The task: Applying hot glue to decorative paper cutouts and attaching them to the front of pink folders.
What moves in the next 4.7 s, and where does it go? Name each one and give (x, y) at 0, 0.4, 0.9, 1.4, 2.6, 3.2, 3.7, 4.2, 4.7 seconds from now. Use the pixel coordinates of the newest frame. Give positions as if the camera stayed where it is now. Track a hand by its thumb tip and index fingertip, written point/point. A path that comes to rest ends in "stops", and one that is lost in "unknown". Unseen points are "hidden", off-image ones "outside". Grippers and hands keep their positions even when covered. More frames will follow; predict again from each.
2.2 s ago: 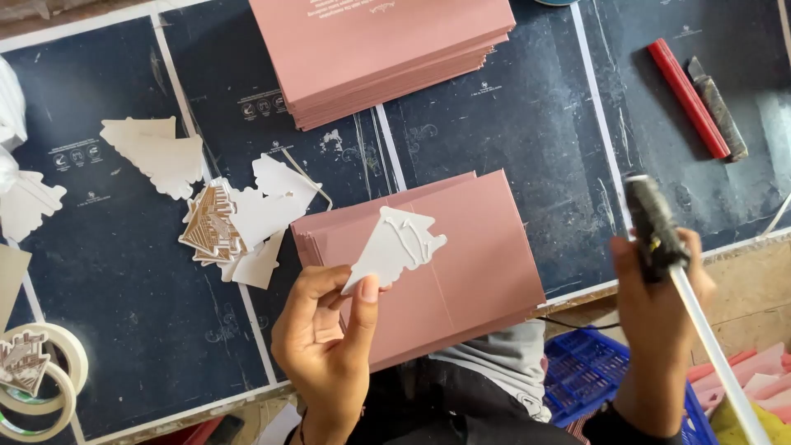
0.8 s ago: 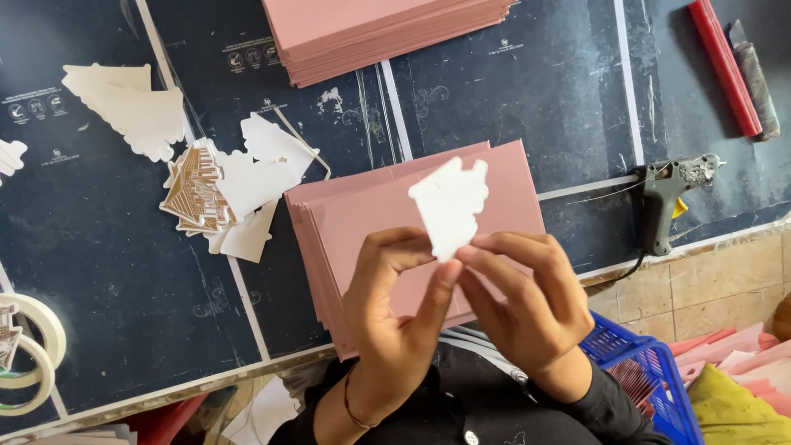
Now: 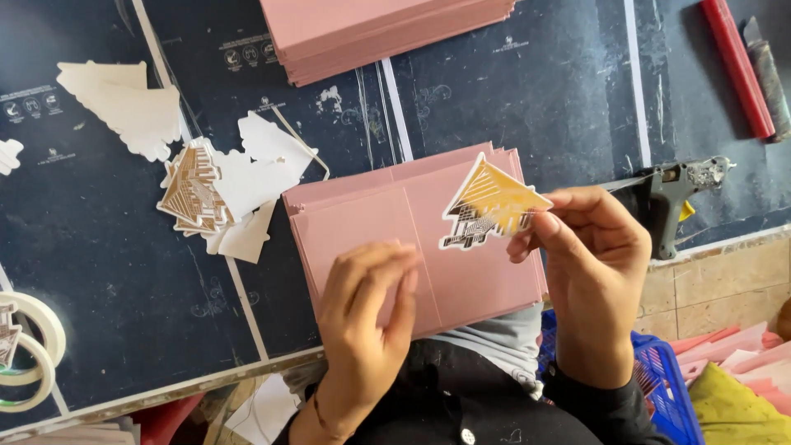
gold and white house cutout: (492, 204) (521, 202) (518, 185) (423, 256) (423, 266) (422, 266) (422, 264) (424, 265) hidden
left hand: (418, 271)/(424, 253) (481, 266)/(480, 255) (61, 314)/(35, 348) (386, 278)/(382, 278) (401, 286)/(393, 297) (402, 284)/(392, 298) (403, 283)/(391, 301) (405, 285)/(359, 292) (520, 254)/(500, 157)
right hand: (544, 214)/(549, 206) (568, 218)/(577, 216) (567, 204)/(566, 204) (478, 254)/(481, 256) (464, 259)/(479, 270) (461, 260)/(477, 271) (461, 260)/(476, 270) (457, 261)/(497, 254) (582, 224)/(599, 235)

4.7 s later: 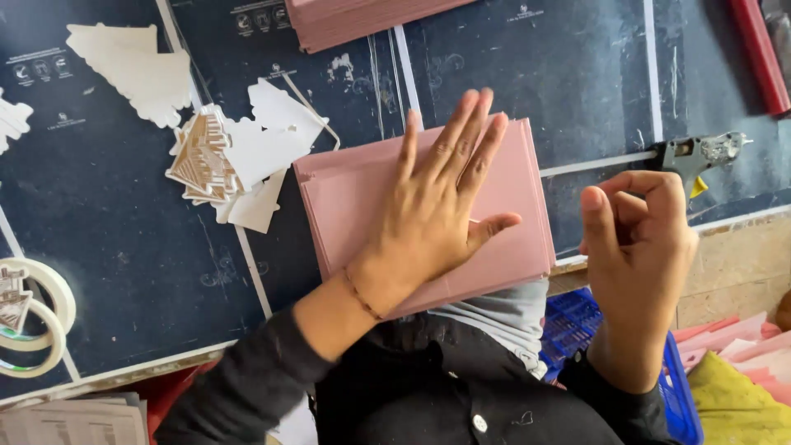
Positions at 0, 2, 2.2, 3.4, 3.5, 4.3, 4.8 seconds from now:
black hot glue gun: (695, 157) (680, 165) (706, 173) (718, 179) (719, 183) (631, 207) (575, 266)
gold and white house cutout: (203, 155) (203, 155) (203, 155) (167, 151) (156, 139) (501, 244) (465, 213)
pink folder: (365, 6) outside (445, 206) (433, 209) stops
left hand: (529, 220)/(512, 122) outside (451, 265)/(462, 250) (136, 169)/(133, 159) (112, 153)/(124, 132) (491, 275)/(469, 275) (443, 238)/(437, 238)
right hand: (593, 186)/(610, 198) (648, 186)/(699, 181) (695, 181)/(709, 181) (723, 231)/(678, 186) (719, 236)/(674, 191) (530, 247)/(567, 221) (528, 275)/(525, 269)

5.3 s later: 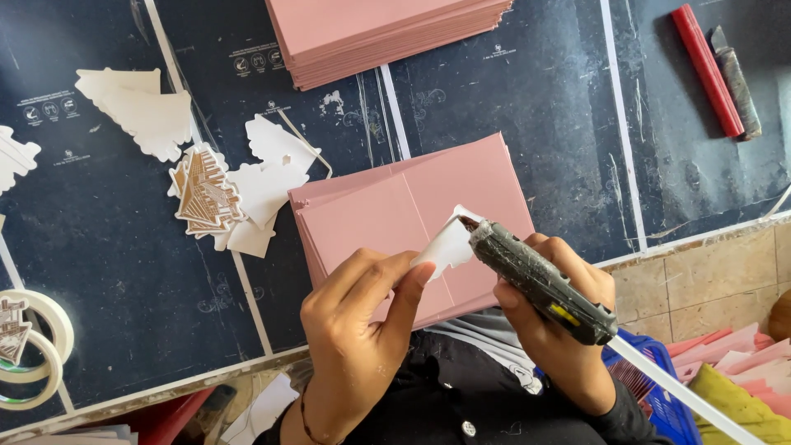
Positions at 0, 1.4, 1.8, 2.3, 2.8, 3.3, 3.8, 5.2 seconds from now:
black hot glue gun: (541, 282) (547, 283) (537, 280) (541, 283) (527, 276) (678, 172) (664, 176) (664, 176)
gold and white house cutout: (447, 244) (445, 233) (434, 227) (429, 221) (423, 216) (423, 209) (411, 210) (426, 239)
left hand: (425, 267)/(420, 263) (418, 259)/(409, 250) (405, 254)/(399, 246) (400, 250)/(395, 239) (392, 249)/(385, 236) (387, 237)/(388, 220) (410, 243)/(397, 230) (410, 264)/(396, 276)
right hand: (499, 286)/(512, 277) (502, 289)/(531, 286) (494, 283)/(523, 282) (497, 289)/(531, 291) (489, 280)/(523, 288) (650, 193)/(691, 187) (520, 251)/(565, 204) (465, 235)/(466, 227)

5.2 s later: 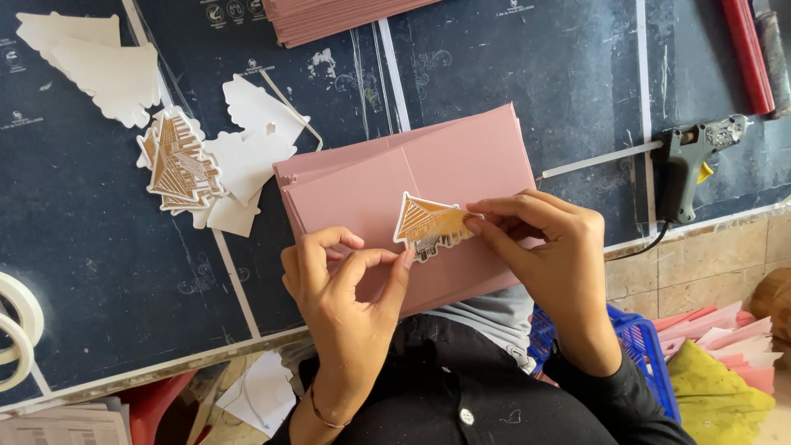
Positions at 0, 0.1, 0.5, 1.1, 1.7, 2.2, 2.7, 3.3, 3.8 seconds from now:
left hand: (411, 248)/(396, 262) (412, 249)/(396, 263) (413, 252)/(397, 267) (413, 250)/(396, 269) (412, 251)/(396, 272) (410, 250)/(393, 274) (414, 254)/(362, 210) (522, 217)/(503, 108) (511, 211)/(513, 117)
right hand: (472, 217)/(473, 209) (471, 218)/(472, 210) (471, 220)/(469, 213) (469, 220)/(469, 213) (466, 219)/(470, 218) (464, 218)/(469, 217) (466, 223)/(465, 212) (544, 206)/(550, 190) (530, 231)/(545, 201)

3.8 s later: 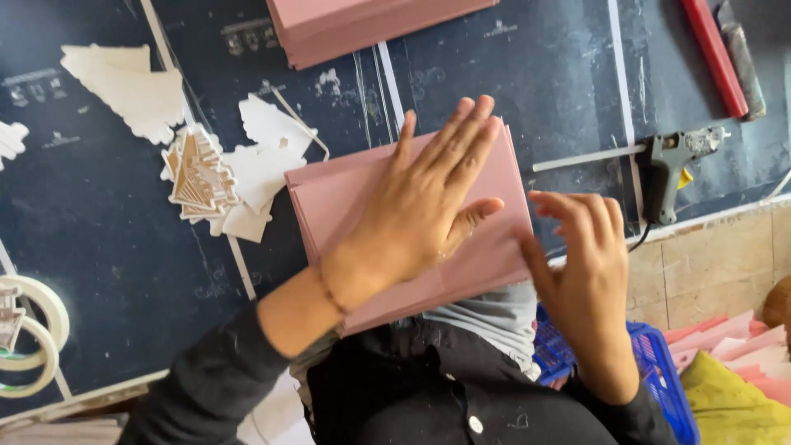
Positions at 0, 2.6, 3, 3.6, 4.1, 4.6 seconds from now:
black hot glue gun: (672, 162) (672, 162) (672, 162) (690, 143) (713, 220) (709, 240)
gold and white house cutout: (200, 173) (200, 173) (200, 173) (200, 173) (194, 169) (182, 197)
pink folder: (365, 11) hidden outside (406, 230) stops
right hand: (522, 226)/(534, 198) (447, 268)/(450, 213) (608, 193)/(622, 162) (667, 160)/(696, 160) (746, 191)/(730, 176) (738, 218)/(709, 190)

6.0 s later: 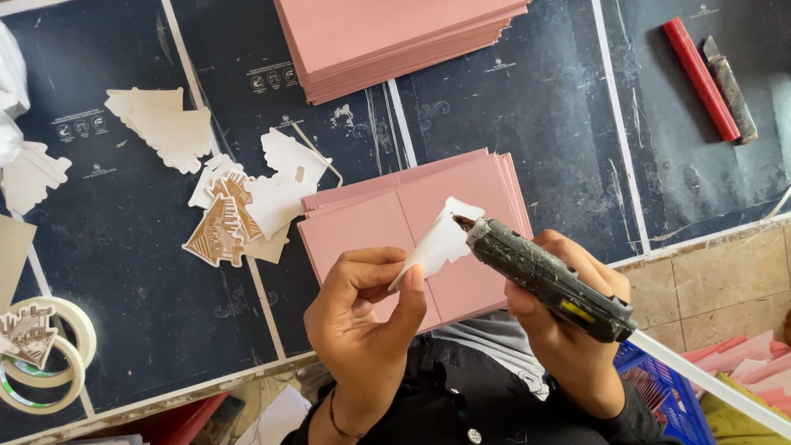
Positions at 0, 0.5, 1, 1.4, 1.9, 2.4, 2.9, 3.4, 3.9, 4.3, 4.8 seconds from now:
black hot glue gun: (548, 279) (533, 286) (559, 275) (541, 274) (541, 269) (626, 207) (634, 175) stops
gold and white house cutout: (441, 240) (426, 223) (432, 226) (424, 223) (419, 220) (408, 212) (387, 212) (390, 218) (433, 241) (423, 262) (419, 259)
left hand: (416, 272)/(405, 277) (396, 262)/(382, 268) (403, 262)/(390, 267) (395, 260)/(383, 266) (392, 259)/(376, 264) (377, 252)/(366, 254) (379, 256)/(367, 252) (406, 269)/(394, 266) (395, 274)/(389, 275) (399, 284)/(390, 295) (399, 282)/(390, 295)
right hand: (514, 285)/(516, 286) (499, 298)/(519, 295) (522, 289)/(531, 283) (507, 288)/(534, 286) (507, 279)/(532, 281) (588, 223)/(627, 219) (667, 193)/(695, 156) (417, 273)/(423, 256) (474, 247)/(475, 234) (462, 256)/(465, 254) (453, 254)/(453, 244)

